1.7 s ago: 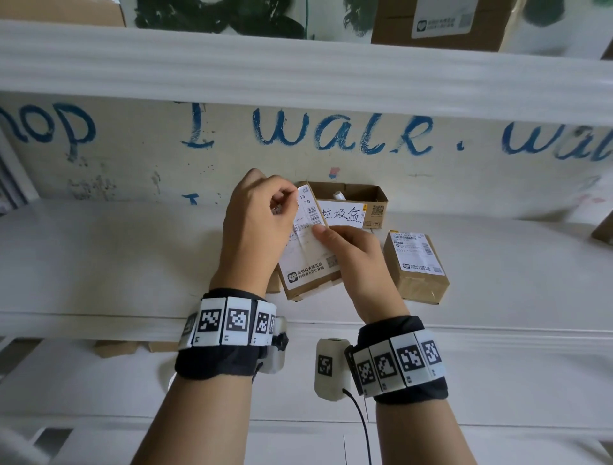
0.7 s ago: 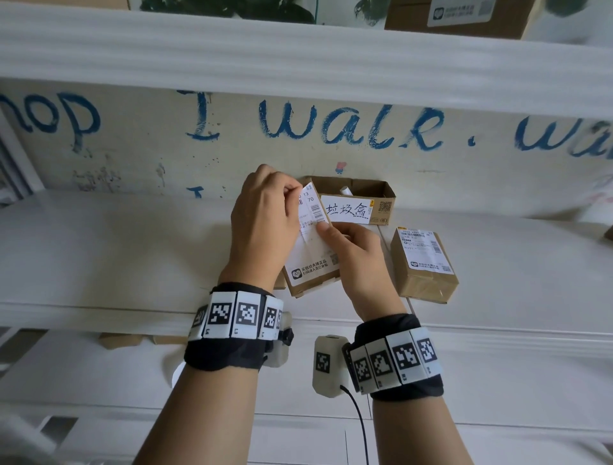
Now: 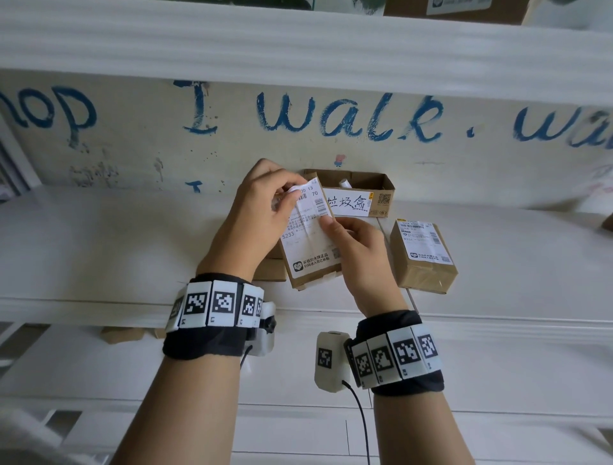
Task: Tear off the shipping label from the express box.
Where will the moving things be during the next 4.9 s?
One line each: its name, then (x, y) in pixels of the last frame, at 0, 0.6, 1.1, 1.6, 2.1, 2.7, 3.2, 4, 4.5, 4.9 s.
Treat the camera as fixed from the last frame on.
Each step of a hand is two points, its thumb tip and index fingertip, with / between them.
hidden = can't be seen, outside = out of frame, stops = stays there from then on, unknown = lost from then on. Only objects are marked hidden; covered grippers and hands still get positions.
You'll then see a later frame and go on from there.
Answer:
small cardboard express box with white shipping label: (309, 233) (311, 222) (323, 214) (320, 226) (323, 229) (333, 238) (334, 240) (348, 236) (334, 243) (331, 246)
left hand: (294, 192)/(299, 178) (287, 184)/(284, 184) (301, 179)/(298, 187) (317, 202)/(297, 207) (313, 203)/(299, 214) (324, 215)/(310, 225) (330, 222)/(321, 227) (351, 223)/(338, 226) (332, 223)/(319, 198) (330, 222)/(322, 205)
right hand: (328, 215)/(320, 223) (334, 209)/(327, 215) (326, 206)/(349, 195) (313, 230)/(320, 220) (315, 233)/(321, 222) (325, 241)/(325, 236) (327, 242)/(326, 240) (344, 232)/(342, 234) (328, 244)/(328, 238) (326, 246)/(323, 245)

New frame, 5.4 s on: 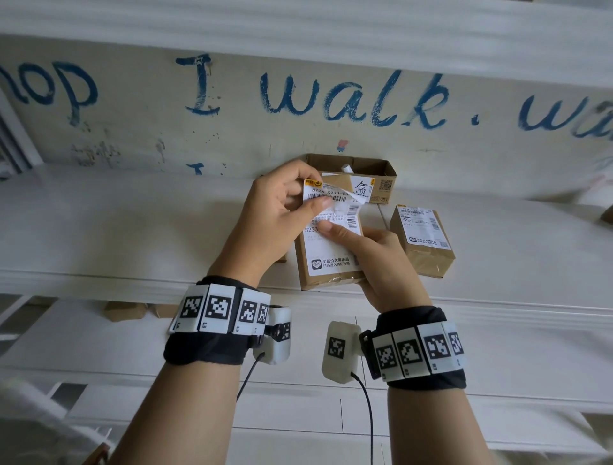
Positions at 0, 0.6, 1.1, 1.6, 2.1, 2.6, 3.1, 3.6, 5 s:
small cardboard express box with white shipping label: (329, 231) (327, 232) (326, 235) (327, 234) (325, 233) (322, 233) (323, 229) (317, 229) (316, 216)
left hand: (325, 201)/(318, 189) (324, 205)/(319, 191) (323, 207)/(317, 194) (326, 207)/(320, 193) (327, 207)/(318, 193) (324, 205)/(315, 193) (322, 201)/(311, 192) (312, 194)/(304, 187) (312, 193)/(301, 185)
right hand: (323, 229)/(321, 231) (322, 233)/(319, 231) (321, 233)/(318, 235) (321, 233)/(319, 235) (320, 232)/(316, 234) (320, 232)/(313, 235) (318, 229)/(316, 229) (308, 231)/(307, 232) (310, 232)/(304, 242)

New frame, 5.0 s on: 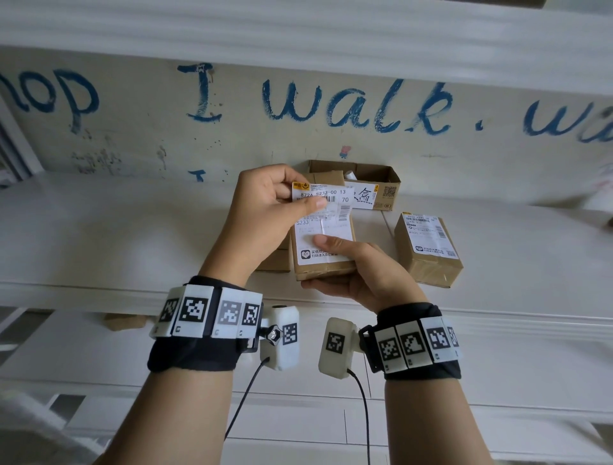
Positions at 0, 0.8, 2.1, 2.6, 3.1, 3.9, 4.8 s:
small cardboard express box with white shipping label: (322, 226) (329, 229) (327, 240) (325, 241) (327, 238) (325, 238) (332, 246)
left hand: (318, 203)/(307, 196) (331, 211)/(317, 205) (321, 203)/(312, 198) (320, 205)/(311, 198) (322, 200)/(312, 194) (319, 197)/(307, 193) (323, 207)/(321, 194)
right hand: (315, 243)/(309, 252) (319, 242)/(315, 250) (319, 261)/(313, 269) (318, 262)/(310, 270) (319, 257)/(311, 265) (318, 255)/(309, 265) (325, 266)/(316, 275)

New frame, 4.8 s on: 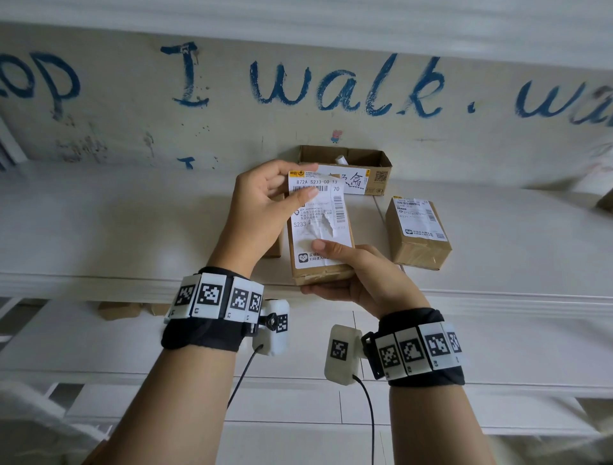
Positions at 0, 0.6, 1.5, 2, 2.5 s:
small cardboard express box with white shipping label: (320, 229) (319, 229) (325, 221) (330, 216) (339, 204)
left hand: (310, 191)/(308, 177) (309, 194)/(287, 150) (312, 187)/(307, 156) (319, 156)/(327, 156) (328, 164)/(326, 151)
right hand: (313, 249)/(305, 259) (313, 245)/(305, 259) (319, 247)/(311, 246) (328, 252)/(318, 235) (332, 233)/(325, 227)

